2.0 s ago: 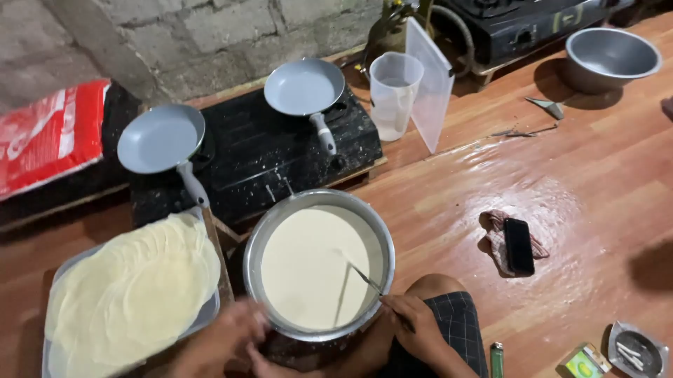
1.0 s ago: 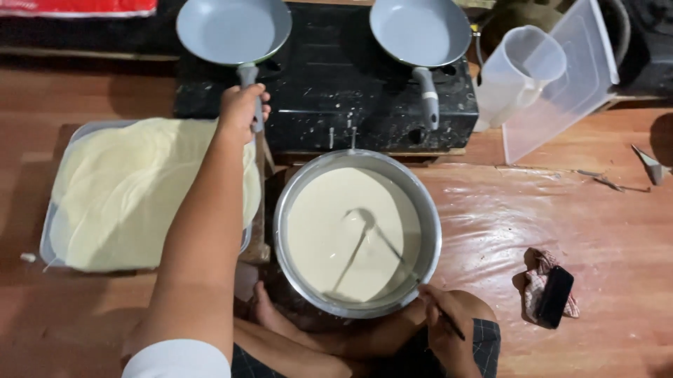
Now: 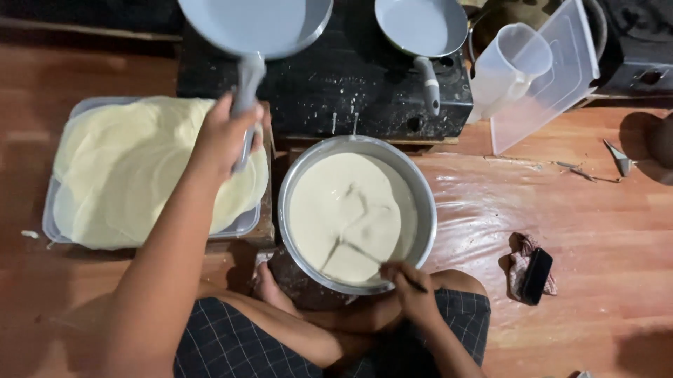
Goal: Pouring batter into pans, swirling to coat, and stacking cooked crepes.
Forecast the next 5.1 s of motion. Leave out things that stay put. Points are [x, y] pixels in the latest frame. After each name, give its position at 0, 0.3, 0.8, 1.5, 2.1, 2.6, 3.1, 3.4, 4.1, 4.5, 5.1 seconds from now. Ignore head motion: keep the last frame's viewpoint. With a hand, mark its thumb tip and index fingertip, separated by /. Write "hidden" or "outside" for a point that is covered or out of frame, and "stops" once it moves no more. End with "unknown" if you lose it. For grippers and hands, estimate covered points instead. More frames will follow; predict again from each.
gray frying pan with plain gray handle: [256, 19] [294, 126] [346, 174] [340, 214] [414, 242] [386, 233] [384, 240] [441, 176] [262, 15] [266, 10] [239, 21]
gray frying pan with white-banded handle: [422, 25] [422, 25] [422, 25] [422, 25] [422, 25] [422, 25] [422, 25] [422, 25] [422, 25] [422, 25] outside
long metal ladle with black handle: [376, 261] [413, 279] [447, 294] [465, 275] [508, 299] [484, 309] [503, 293] [531, 278] [432, 271] [418, 266] [437, 266]
left hand: [256, 112]/[260, 102] [274, 259]/[270, 237] [309, 300]/[305, 282] [310, 319]/[300, 299] [343, 316]/[340, 294] [340, 293]/[336, 295] [323, 375]/[326, 340] [328, 298]/[324, 250] [281, 90]/[276, 89] [303, 72]/[264, 50] [419, 84]/[412, 83]
right hand: [396, 274]/[383, 268] [436, 327]/[433, 309] [460, 313]/[461, 302] [501, 299]/[493, 290] [529, 352]/[528, 336] [502, 368]/[503, 352] [542, 370]/[540, 358] outside/[588, 372] [459, 308]/[453, 296] [443, 301]/[440, 291] [448, 307]/[451, 293]

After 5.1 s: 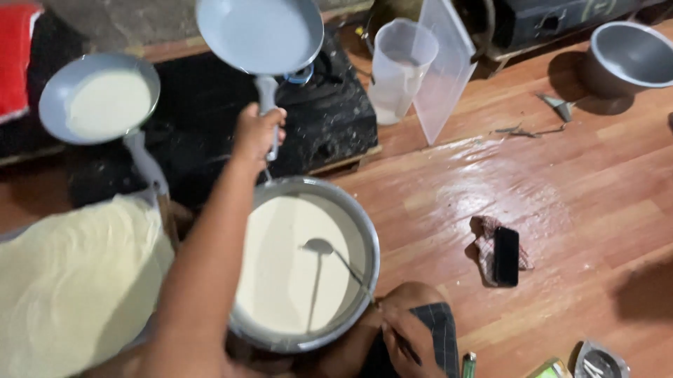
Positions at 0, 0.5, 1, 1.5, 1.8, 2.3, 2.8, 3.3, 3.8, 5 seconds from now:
gray frying pan with white-banded handle: [260, 31] [169, 190] [180, 235] [247, 263] [319, 293] [312, 269] [271, 274] [313, 250] [292, 106] [287, 58]
long metal ladle with black handle: [366, 290] [394, 280] [386, 281] [395, 273] [406, 278] [420, 285] [411, 286] [453, 261] [432, 274] [360, 290]
left hand: [280, 115]/[275, 116] [185, 373]/[181, 352] outside outside outside outside [224, 371]/[231, 373] outside/[263, 371] [218, 246]/[208, 209] [267, 304]/[271, 282]
right hand: [388, 331]/[384, 315] [407, 312]/[400, 306] [387, 324]/[383, 317] [398, 334]/[394, 323] outside/[378, 371] outside outside outside [486, 369]/[469, 358] [378, 307]/[375, 299]

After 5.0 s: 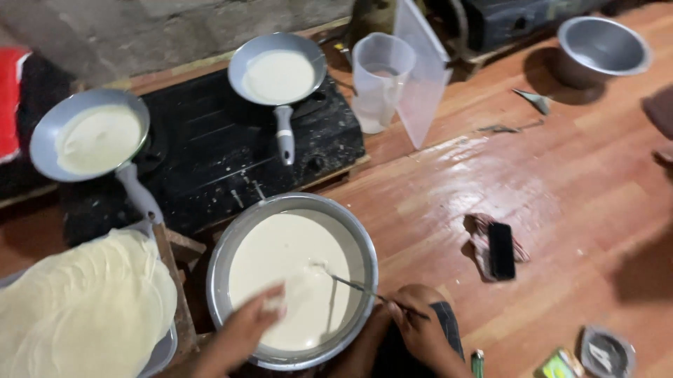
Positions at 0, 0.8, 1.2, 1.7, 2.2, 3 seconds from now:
long metal ladle with black handle: [368, 292] [401, 273] [393, 282] stops
left hand: [280, 310]/[282, 288] outside/[222, 349] [230, 372]/[229, 353] outside/[201, 377] outside outside/[226, 371]
right hand: [391, 307]/[387, 299] [440, 323]/[442, 298] outside outside outside outside

